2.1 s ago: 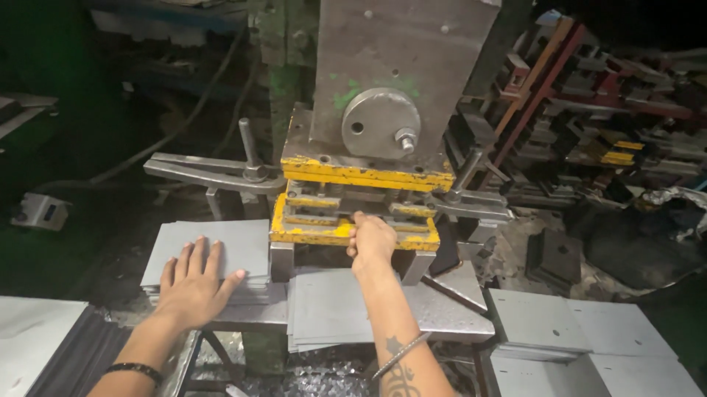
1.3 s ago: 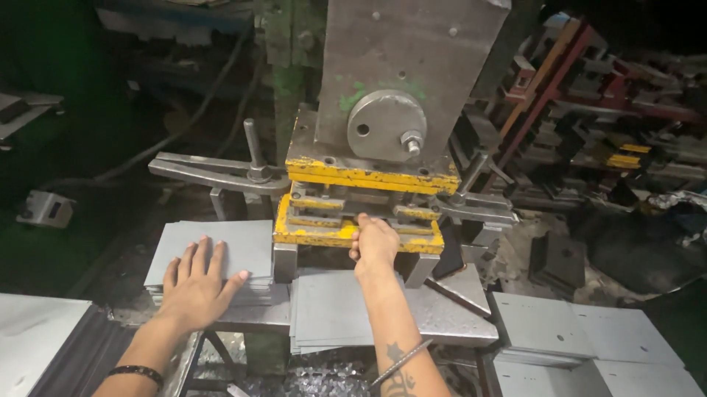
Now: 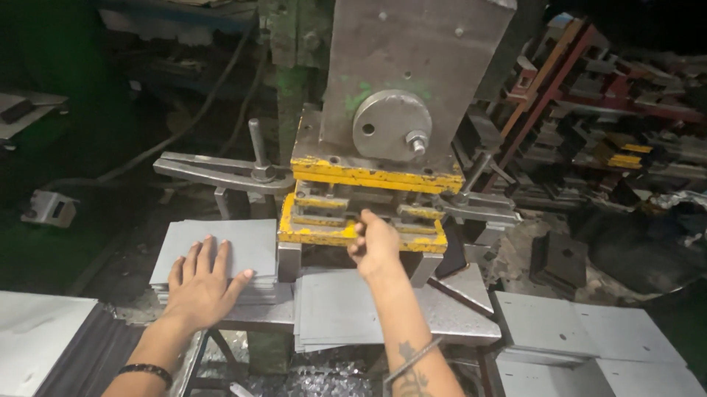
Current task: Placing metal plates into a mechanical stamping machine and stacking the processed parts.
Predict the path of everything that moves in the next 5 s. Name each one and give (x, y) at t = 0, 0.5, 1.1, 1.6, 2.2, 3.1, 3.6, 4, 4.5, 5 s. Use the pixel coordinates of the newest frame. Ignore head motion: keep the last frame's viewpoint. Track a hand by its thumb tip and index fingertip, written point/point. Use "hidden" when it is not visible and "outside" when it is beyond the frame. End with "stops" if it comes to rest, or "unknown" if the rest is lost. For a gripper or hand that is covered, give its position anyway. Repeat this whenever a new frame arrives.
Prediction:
grey metal plate: (367, 212) (368, 295) (358, 306) stops
grey metal plate: (219, 248) (219, 248) (213, 252) (204, 246) (194, 249) (201, 263) (200, 262) (200, 262) (217, 250) (218, 245)
left hand: (247, 274)/(221, 242) (228, 259)/(206, 236) (158, 271)/(151, 280) (141, 258)/(136, 268) (130, 268)/(126, 279) (118, 308)/(129, 311) (114, 311)/(129, 310) (114, 312)/(125, 311) (144, 300)/(154, 293) (139, 291)/(148, 278)
right hand: (365, 211)/(364, 217) (375, 333)/(369, 348) (371, 360)/(362, 386) (377, 366)/(367, 390) (373, 367)/(364, 388) (368, 371)/(357, 394) (367, 372)/(355, 395) (368, 375)/(356, 396) (364, 374)/outside (360, 375)/outside

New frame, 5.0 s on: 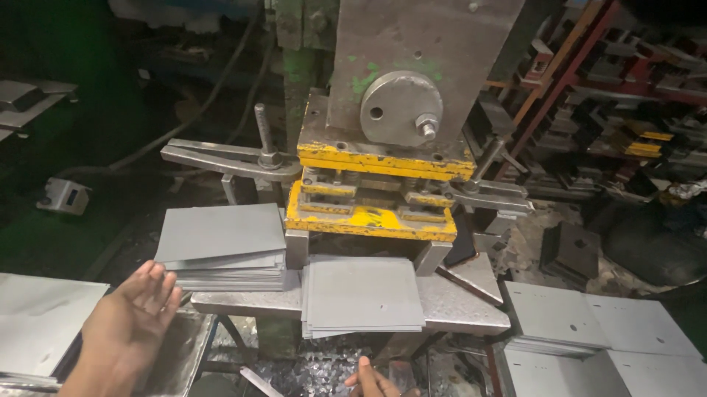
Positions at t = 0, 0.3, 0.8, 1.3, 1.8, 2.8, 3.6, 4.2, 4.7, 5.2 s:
grey metal plate: (221, 232) (225, 230) (222, 228) (284, 244) (370, 226) (371, 207) (367, 208) (369, 235) (363, 292) (344, 301)
grey metal plate: hidden hidden hidden (211, 240) (211, 240) (211, 240) (211, 240) (211, 240) (185, 238) (362, 263)
left hand: (144, 277)/(153, 264) (150, 269)/(157, 254) (155, 245)/(163, 249) (205, 276)/(214, 277) (299, 239)/(310, 240) (274, 258)/(248, 227) (275, 259)/(249, 228) (280, 287)/(247, 230) (257, 253)/(249, 244) (287, 247)/(289, 246)
right hand: (365, 362)/(353, 385) (364, 361)/(351, 385) (373, 362)/(359, 384) (334, 351)/(325, 345) (373, 239)/(365, 242) (375, 204)/(367, 213) (374, 197)/(373, 203) (378, 256)/(378, 268) (376, 336)/(364, 361) (332, 333)/(329, 316)

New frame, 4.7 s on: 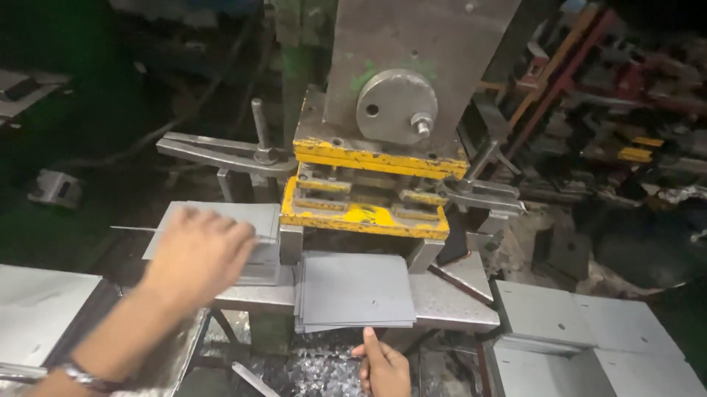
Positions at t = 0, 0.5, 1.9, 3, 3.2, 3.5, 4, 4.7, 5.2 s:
grey metal plate: (357, 288) (339, 294) (339, 294) (339, 294) (339, 294) (339, 294) (339, 294) hidden hidden
grey metal plate: (182, 229) (358, 257) (366, 202) (365, 203) (365, 206) (360, 203) (362, 214) (353, 290) (333, 291)
grey metal plate: (221, 224) (221, 224) (221, 224) (221, 224) (221, 224) (221, 224) (221, 224) (225, 199) (353, 256)
left hand: (253, 247)/(244, 238) (282, 242)/(284, 242) (279, 267)/(252, 224) (279, 272)/(250, 226) (280, 273)/(250, 227) (280, 274)/(251, 227) (280, 274)/(249, 228) (225, 202)/(223, 195) (291, 233)/(296, 227)
right hand: (368, 333)/(356, 358) (325, 329)/(323, 312) (368, 203)/(367, 210) (371, 201)/(372, 207) (367, 206)/(369, 210) (366, 208)/(366, 204) (370, 222)/(365, 227) (356, 330)/(347, 354) (328, 309)/(326, 290)

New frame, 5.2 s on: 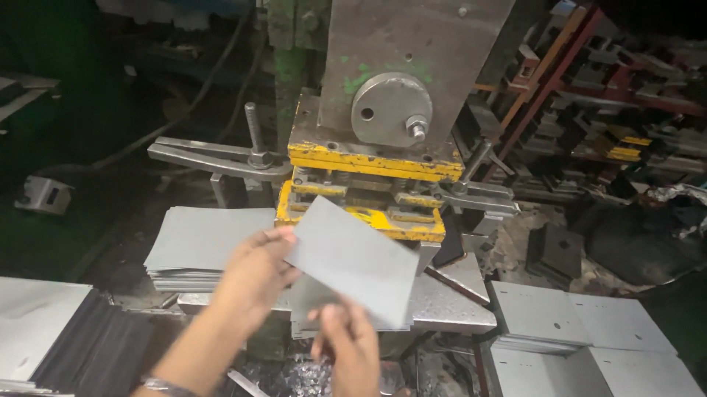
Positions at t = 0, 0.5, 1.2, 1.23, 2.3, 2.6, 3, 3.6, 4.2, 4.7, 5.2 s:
grey metal plate: (351, 259) (359, 207) (360, 206) (360, 206) (358, 205) (357, 205) (358, 205) (357, 203) (353, 286) (335, 296) (335, 296)
grey metal plate: (212, 238) (212, 238) (212, 238) (212, 238) (212, 238) (212, 238) (212, 238) (212, 238) (207, 240) (307, 297) (353, 223)
left hand: (289, 237)/(293, 231) (272, 230)/(279, 225) (281, 284)/(253, 232) (281, 284)/(253, 232) (276, 285)/(252, 232) (276, 285)/(251, 231) (276, 285)/(251, 231) (277, 287)/(251, 233) (260, 282)/(252, 243) (273, 209)/(276, 221) (295, 232)/(301, 230)
right hand: (327, 312)/(325, 293) (353, 209)/(347, 213) (359, 207)/(356, 215) (360, 207)/(356, 216) (360, 205)/(354, 215) (360, 204)/(354, 215) (359, 205)/(354, 215) (366, 199)/(367, 208) (360, 318)/(352, 333) (324, 333)/(319, 343) (355, 242)/(348, 248)

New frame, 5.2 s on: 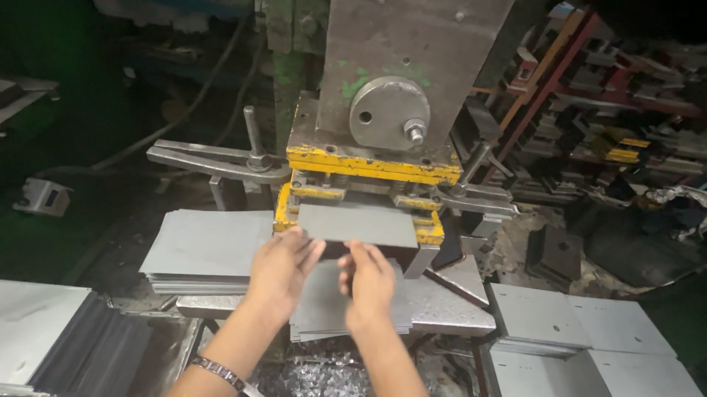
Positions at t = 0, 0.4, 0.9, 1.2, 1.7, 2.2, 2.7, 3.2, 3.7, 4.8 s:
grey metal plate: (356, 225) (358, 207) (360, 205) (360, 206) (361, 209) (361, 238) (353, 295) (386, 303) stops
grey metal plate: (210, 243) (210, 243) (210, 243) (210, 243) (210, 243) (210, 243) (208, 247) (324, 275) (362, 230) (366, 205)
left hand: (298, 233)/(304, 231) (253, 236)/(262, 235) (283, 282)/(255, 234) (281, 286)/(254, 235) (281, 291)/(253, 236) (281, 282)/(254, 236) (240, 289)/(246, 251) (262, 230)/(269, 238) (311, 232)/(322, 235) (279, 270)/(254, 230)
right hand: (357, 243)/(351, 249) (358, 208)/(357, 211) (365, 206)/(360, 215) (365, 206)/(358, 214) (368, 205)/(367, 206) (370, 271)/(362, 281) (359, 331)/(353, 357) (317, 340)/(315, 328) (350, 251)/(341, 256) (368, 206)/(358, 214)

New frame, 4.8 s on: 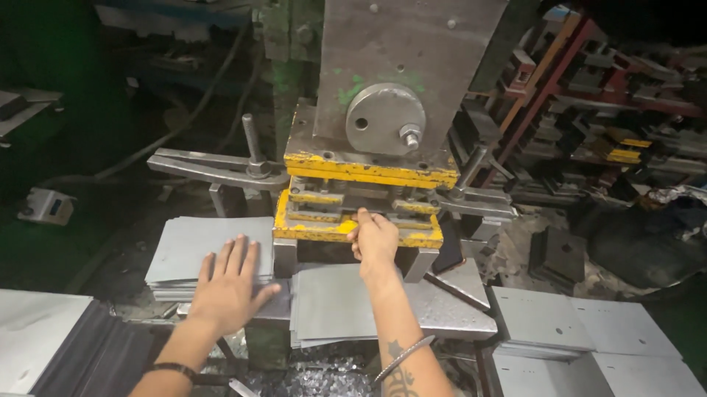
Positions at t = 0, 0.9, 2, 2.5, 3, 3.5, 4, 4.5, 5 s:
grey metal plate: (359, 210) (354, 208) (333, 307) stops
grey metal plate: (210, 246) (210, 246) (353, 289) (372, 256) (353, 237) (354, 241) (355, 242) (359, 210) (359, 210)
left hand: (275, 276)/(249, 237) (274, 299)/(248, 243) (281, 244)/(289, 249) (308, 266)/(315, 262) (310, 266)/(316, 254) (325, 248)/(332, 254) (317, 233)/(322, 242) (260, 246)/(268, 253) (290, 290)/(251, 235)
right hand: (362, 210)/(353, 219) (361, 208)/(363, 214) (324, 330)/(321, 328) (363, 284)/(354, 287) (360, 303)/(336, 319) (364, 266)/(355, 271) (353, 262)/(345, 269) (355, 214)/(352, 216) (362, 209)/(355, 218)

